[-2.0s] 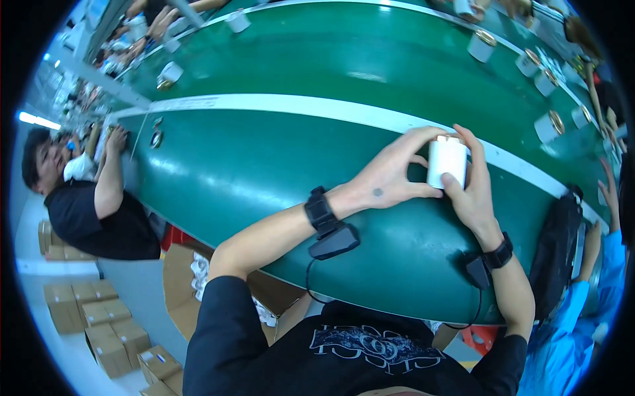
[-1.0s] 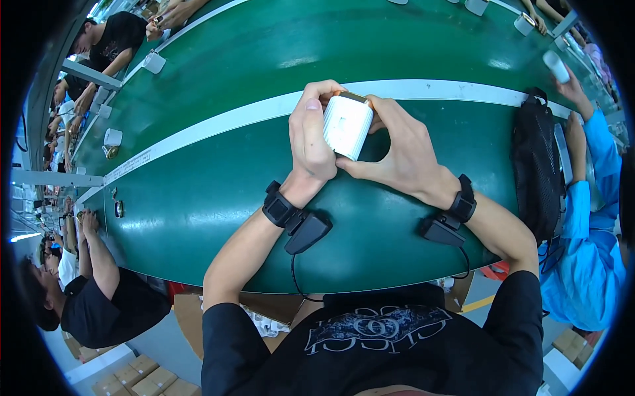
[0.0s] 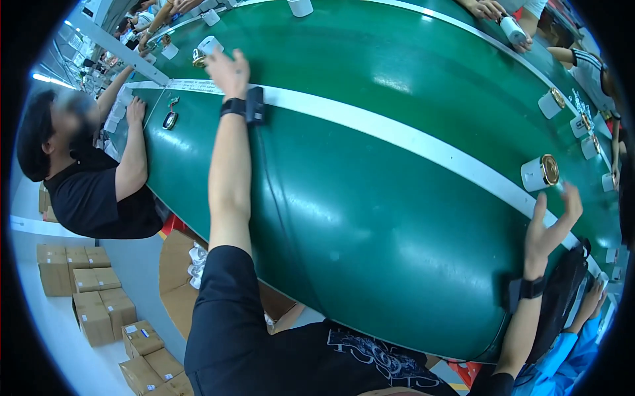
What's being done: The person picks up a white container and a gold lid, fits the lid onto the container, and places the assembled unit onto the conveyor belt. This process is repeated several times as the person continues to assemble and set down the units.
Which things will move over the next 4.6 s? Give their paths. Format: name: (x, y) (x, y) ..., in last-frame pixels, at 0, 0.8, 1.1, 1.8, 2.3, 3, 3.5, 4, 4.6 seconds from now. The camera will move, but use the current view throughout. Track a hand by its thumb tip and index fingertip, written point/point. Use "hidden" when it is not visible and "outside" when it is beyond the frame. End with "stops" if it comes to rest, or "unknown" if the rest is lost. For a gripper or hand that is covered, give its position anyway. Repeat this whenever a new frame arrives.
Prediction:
white ribbed container: (210, 47) (220, 55) (433, 134) (475, 221) (468, 231) (464, 248) (465, 257) stops
gold lid: (199, 59) (238, 45) (427, 139) (519, 233) (489, 248) (486, 237) (501, 257) (495, 259) (493, 263)
left hand: (235, 48)/(214, 45) (229, 39)/(237, 50) (361, 85)/(379, 100) (475, 229)/(469, 179) (459, 241)/(477, 200) (470, 251)/(480, 226) (463, 280)/(478, 237) stops
right hand: (542, 192)/(562, 179) (464, 217)/(470, 201) (418, 187)/(442, 138) (520, 196)/(492, 184) (493, 262)/(477, 239) (479, 257)/(486, 221) (485, 290)/(497, 228) (477, 294)/(493, 233) (477, 296)/(488, 238)

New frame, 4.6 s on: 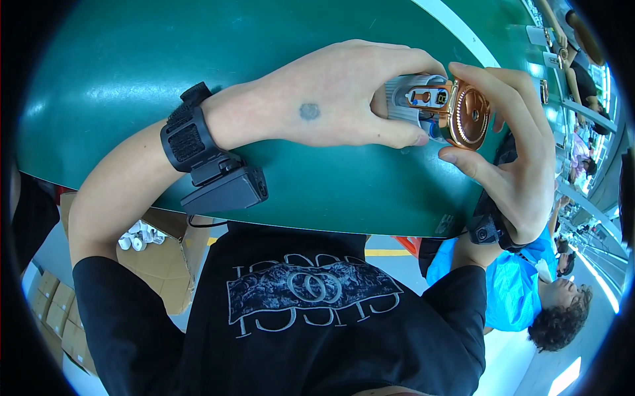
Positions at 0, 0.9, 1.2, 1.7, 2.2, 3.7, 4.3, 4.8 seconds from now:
white ribbed container: (412, 105) (476, 31) (486, 33) hidden outside stops
gold lid: (467, 115) outside outside hidden outside stops
white ribbed container: hidden hidden hidden hidden hidden (338, 45) (373, 75) (360, 65)
gold lid: hidden hidden hidden hidden hidden (346, 19) (408, 32) (401, 18)
left hand: (411, 136)/(437, 71) (440, 72)/(418, 0) (417, 69)/outside unknown
right hand: (446, 164)/(461, 74) (477, 28)/outside (479, 16)/outside outside (400, 4)/outside (424, 68)/(395, 11) (515, 55)/outside (495, 49)/outside

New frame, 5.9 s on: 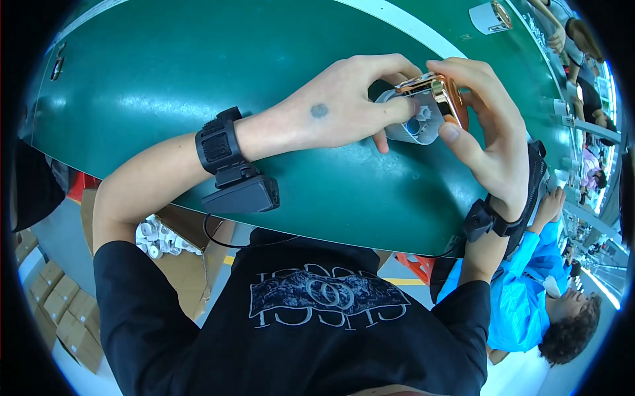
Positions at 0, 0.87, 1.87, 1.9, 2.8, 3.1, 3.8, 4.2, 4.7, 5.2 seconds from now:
white ribbed container: (411, 118) (398, 120) (408, 101) (409, 102) (398, 100) (401, 96) (451, 82) (451, 83) outside outside
gold lid: (447, 101) (431, 117) (450, 84) (459, 84) (437, 95) (424, 76) (470, 50) (469, 52) outside outside
left hand: (423, 113)/(419, 88) (412, 152)/(415, 100) (401, 127)/(404, 70) (401, 127)/(404, 70) (402, 128)/(410, 72) (416, 110)/(404, 68) (417, 104)/(407, 59) (410, 119)/(416, 41) outside unknown
right hand: (440, 125)/(435, 66) (436, 156)/(417, 95) (436, 104)/(441, 56) (438, 104)/(444, 56) (414, 118)/(432, 67) (395, 118)/(415, 55) (451, 90)/(435, 38) (461, 70)/(432, 39) (420, 50)/(430, 29) (408, 55)/(416, 35)

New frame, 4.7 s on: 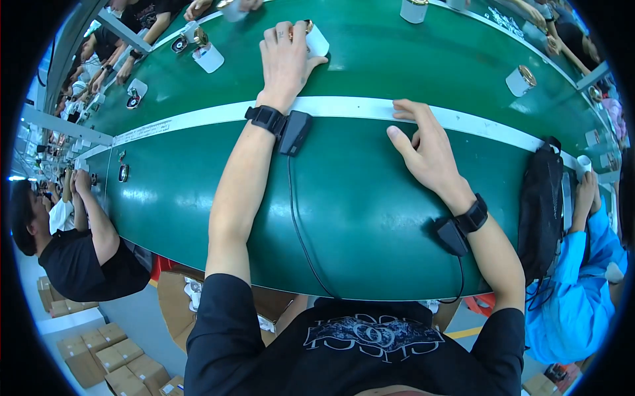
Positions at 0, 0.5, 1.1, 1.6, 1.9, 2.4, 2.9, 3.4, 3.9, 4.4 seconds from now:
white ribbed container: (316, 43) (453, 60) stops
gold lid: (302, 28) (457, 46) stops
white ribbed container: (208, 58) (208, 58) (362, 127) (362, 186) (352, 186) (355, 185) (370, 186) (372, 185) (374, 184) (385, 175)
gold lid: (200, 39) (200, 39) (393, 95) (384, 163) (363, 161) (397, 166) (399, 172) (392, 172) (390, 178) (393, 157)
left hand: (322, 57)/(308, 25) (212, 47)/(183, 60) (354, 122)/(329, 95) (404, 190)/(393, 151) (399, 176)/(395, 154) (402, 183)/(399, 157) (402, 201)/(401, 153) (402, 199)/(400, 155) (401, 203)/(402, 155) (380, 181)/(383, 146)
right hand: (395, 127)/(397, 103) (388, 135)/(388, 115) (417, 113)/(390, 111) (418, 145)/(396, 125) (407, 158)/(385, 124) (435, 181)/(405, 139) (431, 193)/(400, 158) (423, 192)/(394, 155) (426, 194)/(388, 169) (392, 192)/(371, 149)

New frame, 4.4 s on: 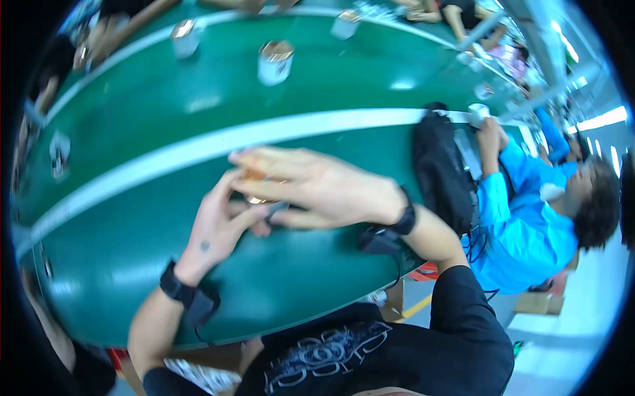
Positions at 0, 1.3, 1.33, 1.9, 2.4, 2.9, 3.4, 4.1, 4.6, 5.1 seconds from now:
white ribbed container: (262, 203) (227, 142) (209, 134) (193, 100) stops
gold lid: (260, 184) (211, 123) (194, 118) (188, 82) stops
white ribbed container: (60, 147) (60, 147) (60, 147) (60, 147) (60, 147) (187, 144) (229, 166) (216, 223) (199, 208) (220, 247)
gold lid: (59, 167) (59, 167) (59, 167) (59, 167) (59, 167) (172, 155) (236, 189) (174, 235) (176, 248) (168, 268)
left hand: (265, 207)/(260, 170) (229, 171)/(202, 122) (216, 160)/(189, 114) (163, 101)/(143, 78) (67, 161)/(70, 164) (166, 169)/(177, 157) (234, 201)/(247, 195) (258, 215)/(226, 166) (234, 188)/(209, 157) (265, 206)/(259, 179)
right hand: (279, 215)/(243, 181) (262, 148)/(254, 135) (259, 151)/(252, 137) (260, 171)/(252, 163) (243, 186)/(243, 181) (236, 187)/(231, 178) (232, 189)/(228, 203) (261, 163)/(243, 159) (268, 178)/(255, 156) (262, 205)/(254, 167)

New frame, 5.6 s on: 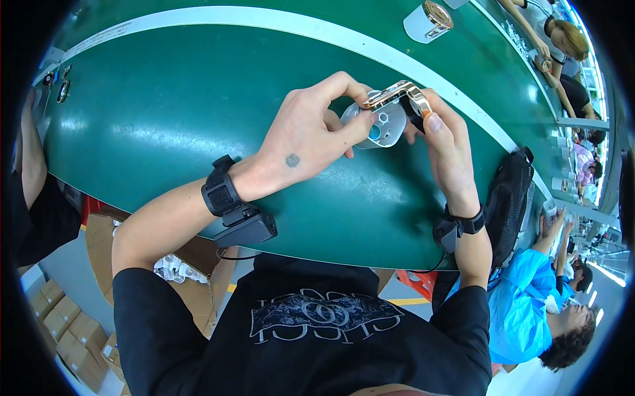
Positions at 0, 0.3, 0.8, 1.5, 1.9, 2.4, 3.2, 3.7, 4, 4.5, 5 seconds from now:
white ribbed container: (377, 121) (377, 118) (390, 111) (387, 116) (389, 119) (389, 120) (384, 123) (380, 124) (378, 128) (379, 131) (371, 130)
gold lid: (415, 103) (422, 100) (429, 97) (424, 95) (431, 104) (424, 97) (427, 112) (417, 110) (413, 110) (412, 110) (397, 120)
left hand: (371, 121)/(364, 104) (372, 117)/(366, 98) (364, 127)/(374, 102) (374, 132)/(367, 99) (378, 141)/(371, 98) (382, 143)/(373, 109) (373, 147)/(370, 110) (375, 148)/(374, 94) (374, 149)/(375, 96) (372, 148)/(378, 99) (371, 154)/(381, 98)
right hand: (420, 115)/(396, 96) (437, 100)/(394, 91) (439, 98)/(398, 85) (410, 112)/(416, 77) (413, 127)/(425, 79) (420, 117)/(415, 82) (415, 139)/(426, 87) (408, 137)/(417, 82) (409, 137)/(414, 77) (408, 139)/(409, 77) (403, 147)/(398, 88)

